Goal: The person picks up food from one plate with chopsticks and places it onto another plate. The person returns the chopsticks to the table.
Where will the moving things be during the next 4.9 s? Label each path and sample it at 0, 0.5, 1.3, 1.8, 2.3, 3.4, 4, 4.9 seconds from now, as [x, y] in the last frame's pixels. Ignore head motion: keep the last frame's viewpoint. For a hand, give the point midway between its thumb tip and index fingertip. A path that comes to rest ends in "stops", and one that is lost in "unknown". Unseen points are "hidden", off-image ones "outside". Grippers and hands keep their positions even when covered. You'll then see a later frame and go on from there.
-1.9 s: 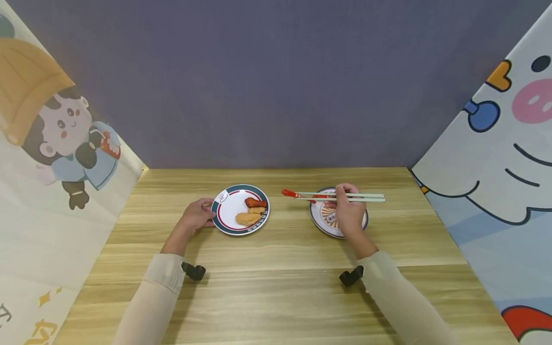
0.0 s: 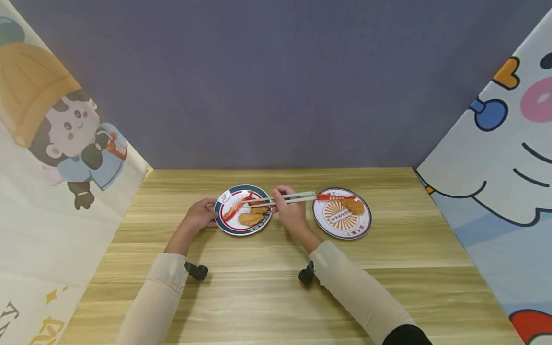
pair of pale green chopsticks: [279, 199] [296, 191] [351, 191] [369, 199] [372, 201] [375, 200] [373, 197] [324, 195]
red shrimp: [334, 197] [334, 197] [334, 197] [334, 197] [334, 198] [331, 194] [324, 190] [281, 195]
right hand: [274, 192] [295, 183] [352, 181] [370, 189] [374, 192] [378, 191] [375, 188] [326, 186]

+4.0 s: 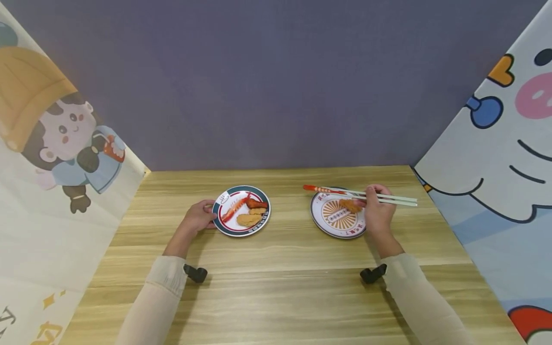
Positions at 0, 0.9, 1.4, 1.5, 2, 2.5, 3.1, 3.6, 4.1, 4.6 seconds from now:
pair of pale green chopsticks: [371, 196] [322, 195] [292, 194] [287, 194] [273, 198] [277, 199] [289, 197] [316, 195] [342, 192] [374, 195]
red shrimp: [322, 190] [279, 195] [252, 198] [248, 199] [237, 203] stops
right hand: [373, 187] [324, 185] [294, 185] [289, 185] [272, 189] [277, 190] [291, 189] [317, 185] [343, 183] [373, 185]

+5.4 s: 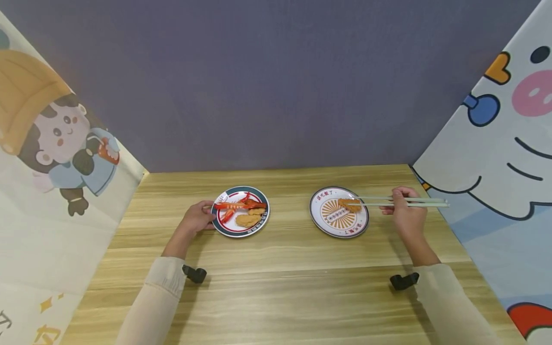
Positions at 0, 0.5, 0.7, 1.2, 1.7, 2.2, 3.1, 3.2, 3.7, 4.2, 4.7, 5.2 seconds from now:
pair of pale green chopsticks: [399, 201] [394, 207] [395, 207] [398, 207] [394, 207] [380, 200] [327, 189] [321, 188] [295, 188] [289, 191] [296, 190] [305, 187]
golden fried chicken drumstick: [350, 205] [350, 206] [350, 206] [351, 205] [345, 204] [331, 198] [286, 190] [280, 189] [258, 192] stops
right hand: [399, 190] [396, 196] [398, 197] [400, 196] [396, 195] [382, 190] [330, 178] [324, 177] [297, 178] [291, 179] [299, 179] [306, 177]

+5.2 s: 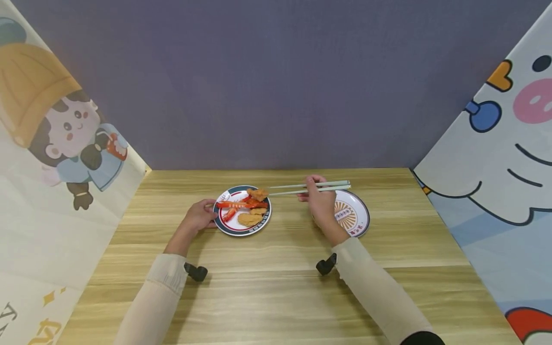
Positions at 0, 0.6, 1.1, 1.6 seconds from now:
pair of pale green chopsticks: [307, 188] [322, 204] [314, 247] [309, 267]
right hand: [309, 178] [311, 201] [302, 249] [299, 270]

